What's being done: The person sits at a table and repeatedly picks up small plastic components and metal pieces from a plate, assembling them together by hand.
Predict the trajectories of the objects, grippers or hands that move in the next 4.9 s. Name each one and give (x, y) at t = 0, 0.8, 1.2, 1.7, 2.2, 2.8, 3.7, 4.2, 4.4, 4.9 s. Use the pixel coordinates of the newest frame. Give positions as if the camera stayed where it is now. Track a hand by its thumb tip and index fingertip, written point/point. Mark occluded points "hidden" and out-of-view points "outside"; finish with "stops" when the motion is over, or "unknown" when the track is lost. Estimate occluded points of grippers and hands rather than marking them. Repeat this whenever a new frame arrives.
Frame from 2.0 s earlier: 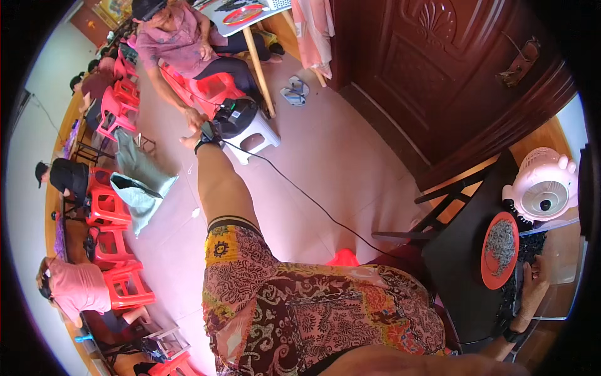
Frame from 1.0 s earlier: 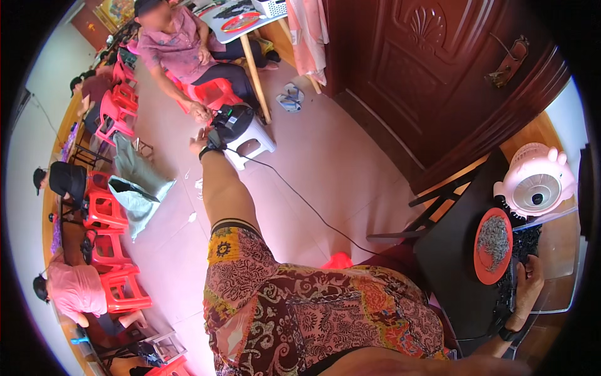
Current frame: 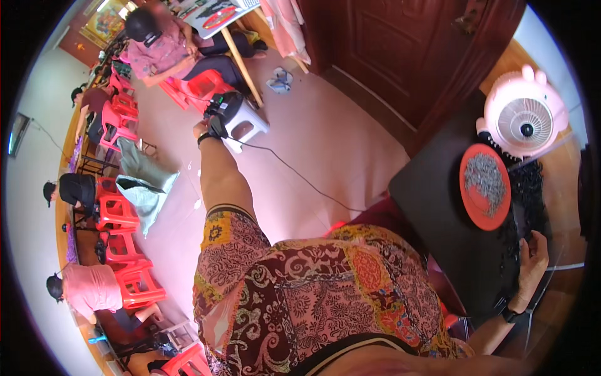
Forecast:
left hand: (218, 121)/(219, 120) (235, 137)/(238, 136) (206, 114)/(212, 113) unknown
right hand: (527, 245)/(535, 236) (525, 276)/(533, 267) (521, 278)/(529, 269) (491, 242)/(503, 235) (554, 287)/(556, 290) (511, 234)/(516, 228) (503, 253)/(508, 251) (505, 252)/(508, 250) (511, 238)/(515, 234) (493, 187)/(495, 180)

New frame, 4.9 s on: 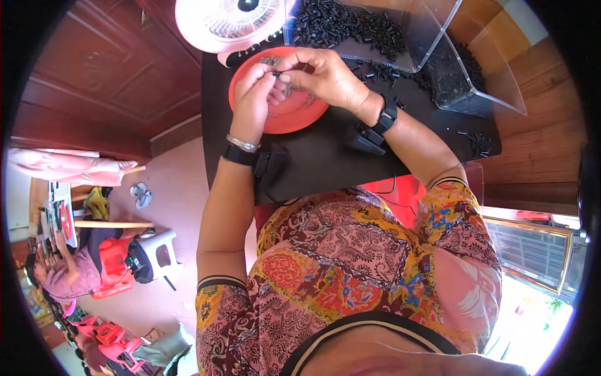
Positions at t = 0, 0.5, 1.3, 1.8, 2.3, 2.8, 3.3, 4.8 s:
small black plastic clip part: (277, 73) (279, 75) (260, 73) (272, 74) (279, 78) (291, 82) (268, 74) (274, 78)
left hand: (270, 73)/(280, 72) (275, 79)/(284, 80) (252, 74)/(266, 80) (271, 76)/(274, 78) (273, 80)/(281, 82) (285, 81)/(289, 80) (260, 74)/(271, 79) (266, 77)/(277, 82)
right hand: (285, 77)/(280, 71) (286, 80)/(283, 68) (305, 88)/(305, 81) (303, 90)/(302, 85) (292, 67)/(291, 71) (289, 68)/(287, 69) (289, 71)/(286, 70) (291, 74)/(290, 72)

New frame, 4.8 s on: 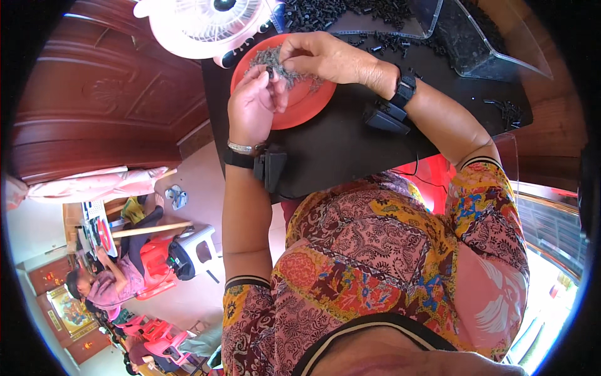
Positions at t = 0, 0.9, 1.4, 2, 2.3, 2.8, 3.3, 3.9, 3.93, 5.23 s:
small black plastic clip part: (269, 72) (275, 72) (261, 71) (267, 70) (269, 71) (272, 71) (287, 74) (275, 72) (274, 71) (286, 78)
small black plastic clip part: hidden hidden hidden hidden hidden hidden (295, 49) (279, 66) (279, 63) (284, 68)
left hand: (261, 74)/(273, 76) (270, 73)/(281, 67) (253, 72)/(264, 75) (260, 73)/(272, 74) (261, 73)/(274, 72) (265, 74)/(275, 73) (279, 75)/(292, 78) (268, 73)/(282, 73) (267, 73)/(281, 73) (277, 77)/(293, 78)
right hand: (286, 64)/(287, 62) (284, 80)/(273, 67) (331, 22)/(329, 15) (339, 39)/(338, 35) (344, 31)/(340, 25) (353, 46)/(347, 41) (298, 47)/(286, 44) (285, 71)/(276, 68) (285, 69)/(276, 66) (289, 59)/(282, 60)

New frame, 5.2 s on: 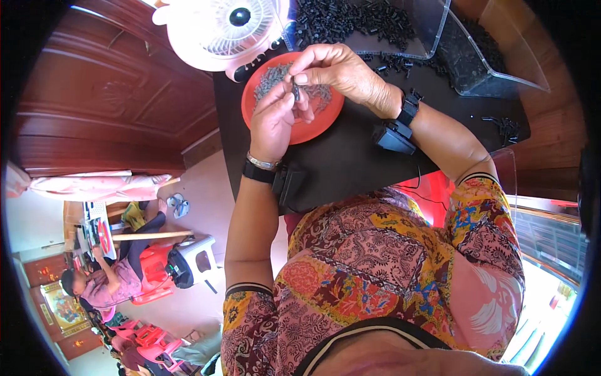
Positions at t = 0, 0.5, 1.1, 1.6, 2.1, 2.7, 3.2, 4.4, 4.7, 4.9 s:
small black plastic clip part: hidden hidden hidden hidden hidden hidden hidden (299, 90) (263, 83) (262, 83)
left hand: (288, 93)/(302, 94) (286, 91)/(297, 94) (287, 87)/(296, 87) (281, 91)/(288, 93) (266, 85)/(278, 84) (274, 81)/(284, 82) (280, 82)/(292, 85) (294, 90)/(304, 89) (258, 85)/(271, 85) (257, 85)/(270, 85)
right hand: (299, 77)/(293, 77) (296, 81)/(286, 78) (301, 98)/(289, 75) (296, 102)/(287, 84) (366, 1)/outside (361, 53)/(357, 48) (345, 52)/(338, 48) (309, 95)/(298, 82) (323, 91)/(317, 85) (325, 106)/(319, 98)

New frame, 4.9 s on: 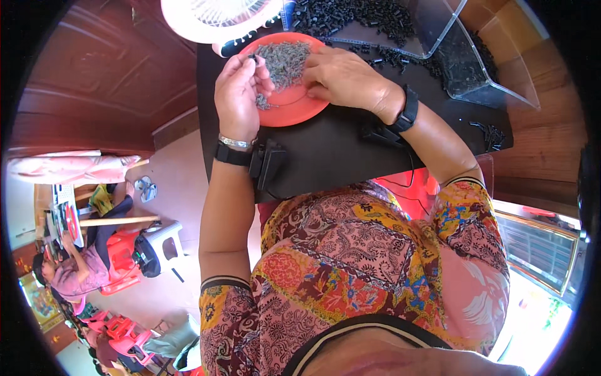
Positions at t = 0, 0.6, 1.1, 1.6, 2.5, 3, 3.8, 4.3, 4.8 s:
small black plastic clip part: (253, 59) (262, 64) (267, 65) (267, 69) (278, 76) (293, 83) (293, 81) (276, 75) (268, 72)
left hand: (247, 60)/(261, 62) (257, 64)/(268, 66) (261, 66)/(273, 69) (261, 71)/(274, 74) (271, 75)/(283, 79) (286, 83)/(296, 88) (286, 82)/(298, 82) (268, 75)/(281, 78) (259, 72)/(272, 78)
right hand: (314, 91)/(308, 82) (313, 83)/(310, 77) (312, 77)/(310, 71) (307, 88)/(305, 79) (298, 63)/(297, 64) (308, 70)/(298, 67) (305, 82)/(292, 72) (338, 45)/(333, 36) (355, 51)/(353, 48)

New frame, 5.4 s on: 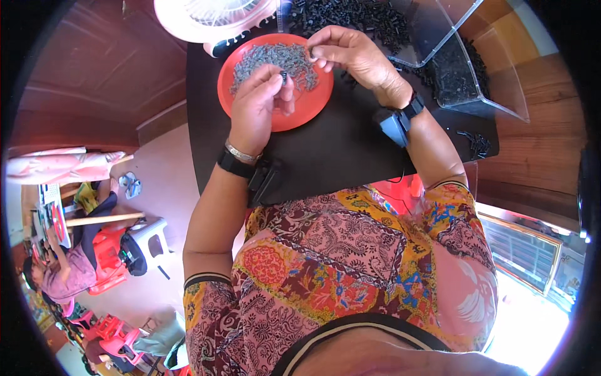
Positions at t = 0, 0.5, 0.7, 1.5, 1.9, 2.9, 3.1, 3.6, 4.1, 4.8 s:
small black plastic clip part: (284, 76) (289, 79) (292, 81) (290, 86) (287, 88) (281, 76) (286, 77) stops
small black plastic clip part: (311, 54) (295, 68) (292, 72) (293, 77) (291, 80) (282, 73) (287, 73) stops
left hand: (275, 76)/(286, 81) (284, 78)/(291, 86) (286, 80)/(293, 88) (283, 81)/(295, 89) (279, 81)/(292, 91) (274, 74)/(285, 80) (278, 74)/(288, 77) stops
right hand: (315, 51)/(307, 47) (302, 65)/(291, 62) (300, 68)/(289, 63) (302, 74)/(292, 67) (303, 77)/(297, 72) (296, 86)/(287, 62) (293, 93)/(288, 61) (293, 90)/(296, 67) (293, 91)/(293, 72) (289, 94)/(288, 65)

